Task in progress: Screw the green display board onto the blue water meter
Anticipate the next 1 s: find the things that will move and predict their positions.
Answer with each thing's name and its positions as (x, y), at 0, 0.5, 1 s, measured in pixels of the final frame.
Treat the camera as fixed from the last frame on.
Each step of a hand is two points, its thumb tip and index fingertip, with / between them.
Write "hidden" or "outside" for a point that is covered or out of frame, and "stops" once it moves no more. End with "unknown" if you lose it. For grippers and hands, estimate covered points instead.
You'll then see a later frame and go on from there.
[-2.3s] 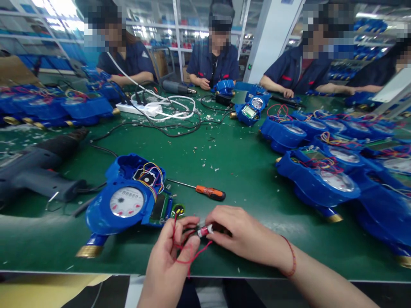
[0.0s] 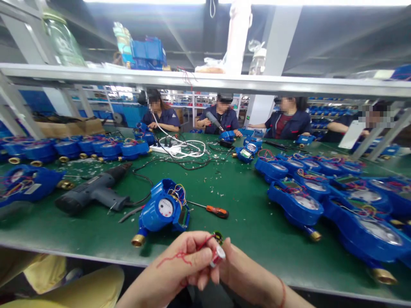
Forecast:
red and white battery with wires: (217, 256) (204, 272) (195, 226)
green battery with wires: (218, 238) (243, 197) (248, 188)
left hand: (218, 248)/(220, 258) (208, 270)/(200, 275) (197, 229)/(196, 224)
right hand: (228, 239)/(197, 264) (245, 192)/(241, 196) (259, 181)/(246, 185)

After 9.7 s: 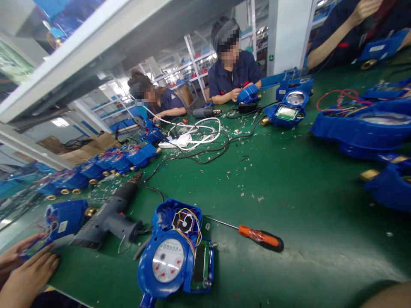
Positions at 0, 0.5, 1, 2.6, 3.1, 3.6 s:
blue water meter: (171, 252) (171, 252) (170, 244) (166, 279) (170, 246) (170, 293)
green display board: (202, 264) (202, 264) (201, 233) (166, 253) (172, 243) (177, 239)

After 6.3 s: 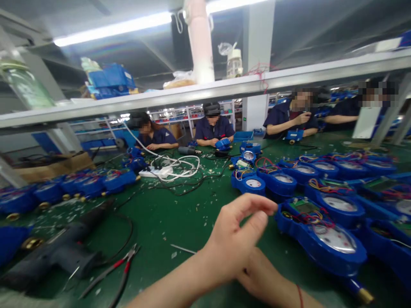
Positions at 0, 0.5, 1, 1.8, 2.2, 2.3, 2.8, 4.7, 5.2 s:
orange-handled screwdriver: (193, 252) (190, 275) (224, 234) (229, 241) outside outside (156, 253) (123, 276) outside
red and grey cutting pliers: (122, 266) (122, 266) (122, 266) (122, 266) (122, 266) (122, 266) (122, 266) hidden outside

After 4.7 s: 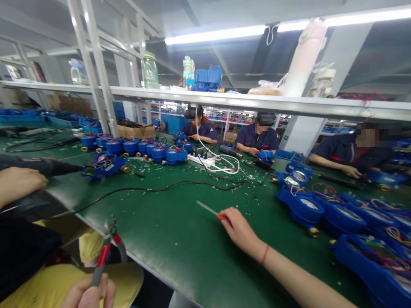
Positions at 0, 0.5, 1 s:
orange-handled screwdriver: (221, 217) (198, 272) (278, 242)
right hand: (220, 224)/(216, 224) (209, 250)/(208, 246) (273, 252)/(272, 251)

